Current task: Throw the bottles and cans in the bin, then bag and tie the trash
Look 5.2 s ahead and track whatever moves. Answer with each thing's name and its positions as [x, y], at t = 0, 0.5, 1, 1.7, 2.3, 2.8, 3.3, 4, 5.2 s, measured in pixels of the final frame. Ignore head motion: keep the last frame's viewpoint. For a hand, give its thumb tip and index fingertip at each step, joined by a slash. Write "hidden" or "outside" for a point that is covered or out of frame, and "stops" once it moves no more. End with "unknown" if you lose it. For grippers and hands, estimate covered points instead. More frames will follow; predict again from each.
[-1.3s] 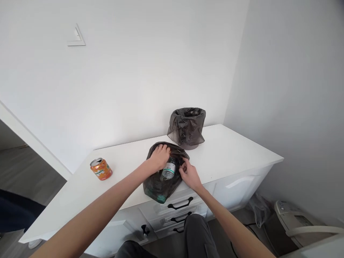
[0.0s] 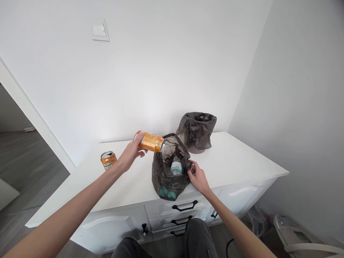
orange soda can: [150, 142] [104, 174] [92, 183] [100, 168] stops
clear plastic bottle with teal cap: hidden hidden hidden hidden hidden [164, 172] [164, 172] [164, 172] [90, 180]
loose black plastic bag: [170, 171] [171, 171] [172, 172] [170, 170] [172, 163] [172, 166] [173, 171] [166, 175] [167, 178]
left hand: [145, 134]/[150, 138] [93, 175]/[105, 170] [99, 190]/[98, 182] [111, 173]/[92, 168] [180, 186]/[180, 171] [171, 199]/[172, 193] [158, 204]/[168, 204] [147, 215]/[152, 208] [61, 168]/[64, 170]
right hand: [190, 170]/[188, 161] [187, 173]/[189, 174] [187, 174]/[189, 176] [187, 172]/[189, 173] [188, 170]/[188, 169] [189, 171]/[190, 170] [188, 171]/[190, 176] [188, 171]/[189, 174] [186, 174]/[186, 169]

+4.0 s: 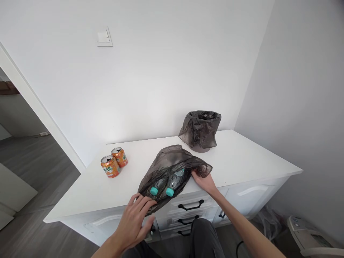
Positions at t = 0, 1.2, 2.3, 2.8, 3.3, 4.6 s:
clear plastic bottle with teal cap: [159, 184] [101, 178] [87, 168] stops
clear plastic bottle with teal cap: [176, 180] [176, 180] [176, 180] [176, 180] [177, 179] [98, 176]
left hand: [153, 213]/[158, 205] [72, 167]/[75, 170] [77, 158]/[60, 155] [174, 195]/[165, 186] [176, 187]/[172, 177] [93, 160]/[90, 158]

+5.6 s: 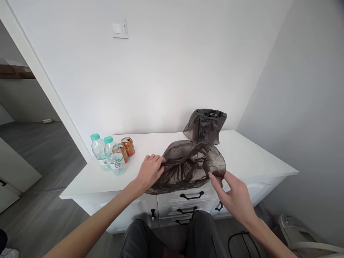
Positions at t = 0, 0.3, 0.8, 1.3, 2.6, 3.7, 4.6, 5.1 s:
loose black plastic bag: [187, 168] [172, 178] [161, 196] [168, 185] [184, 173] [178, 166] [181, 162] [187, 166]
left hand: [162, 167]/[165, 165] [133, 171]/[136, 169] [120, 186]/[126, 186] [125, 196]/[134, 182] [162, 177]/[169, 173] unknown
right hand: [211, 177]/[217, 185] [195, 242]/[193, 230] [179, 167]/[179, 162] [180, 155]/[180, 145] [218, 179]/[212, 163] [211, 167]/[212, 176] [206, 170]/[213, 178] [205, 186]/[213, 192]

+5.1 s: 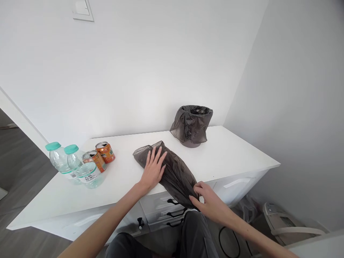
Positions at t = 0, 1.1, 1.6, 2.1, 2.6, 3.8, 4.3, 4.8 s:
loose black plastic bag: [171, 173] [163, 185] [160, 180] [163, 177] [157, 178] [152, 183] [204, 161] [208, 158]
left hand: [165, 165]/[167, 152] [152, 198]/[155, 195] [151, 192]/[160, 186] [159, 179]/[167, 170] [155, 183]/[158, 170] [138, 183]/[137, 171] [137, 181]/[137, 174] [140, 180]/[139, 173]
right hand: [192, 195]/[199, 201] [165, 166]/[165, 164] [164, 195]/[166, 165] [172, 174]/[166, 162] [166, 178]/[162, 168] [168, 183]/[170, 179] [214, 155]/[214, 149] [195, 162]/[198, 153]

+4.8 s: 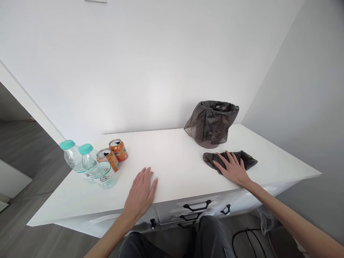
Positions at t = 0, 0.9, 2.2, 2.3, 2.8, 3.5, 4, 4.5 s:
clear plastic bottle with teal cap: [75, 158] [75, 158] [75, 158] [75, 158] [75, 158] [75, 158] [75, 158] [69, 172]
clear plastic bottle with teal cap: [98, 168] [98, 168] [98, 168] [95, 176] [130, 95] [168, 128] hidden hidden
small brown trash bin: [213, 125] [199, 128] [174, 149] stops
black bin liner: [212, 121] [198, 123] [175, 131] stops
left hand: [156, 182]/[154, 174] [151, 186]/[150, 178] [81, 156]/[84, 145] [82, 160]/[89, 152] unknown
right hand: [215, 163]/[217, 154] [204, 119]/[206, 118] [196, 170]/[194, 171] stops

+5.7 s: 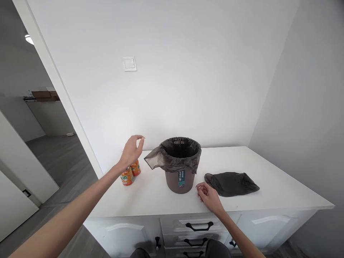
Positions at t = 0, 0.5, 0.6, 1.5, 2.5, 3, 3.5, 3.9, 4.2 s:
orange soda can: [127, 176] [125, 183] [125, 181] [182, 153] hidden hidden hidden hidden hidden
small brown trash bin: [180, 167] [180, 167] [180, 167] [180, 167] [180, 167] [175, 169] [157, 186] stops
black bin liner: [178, 153] [178, 153] [178, 153] [178, 153] [178, 153] [170, 163] [144, 185] [146, 183] [148, 165]
left hand: [144, 139]/[144, 139] [129, 176]/[125, 174] [128, 174]/[123, 172] [144, 149]/[142, 145] [177, 141]/[172, 136] [163, 159]/[160, 147] [144, 176]/[137, 160] [134, 165]/[140, 171] [132, 148]/[128, 145]
right hand: [197, 188]/[197, 189] [196, 188]/[196, 190] [196, 188]/[196, 190] [197, 187]/[197, 188] [201, 174]/[200, 176] [191, 152]/[194, 156] [176, 155]/[180, 162] [182, 159]/[183, 163] [186, 143]/[190, 135]

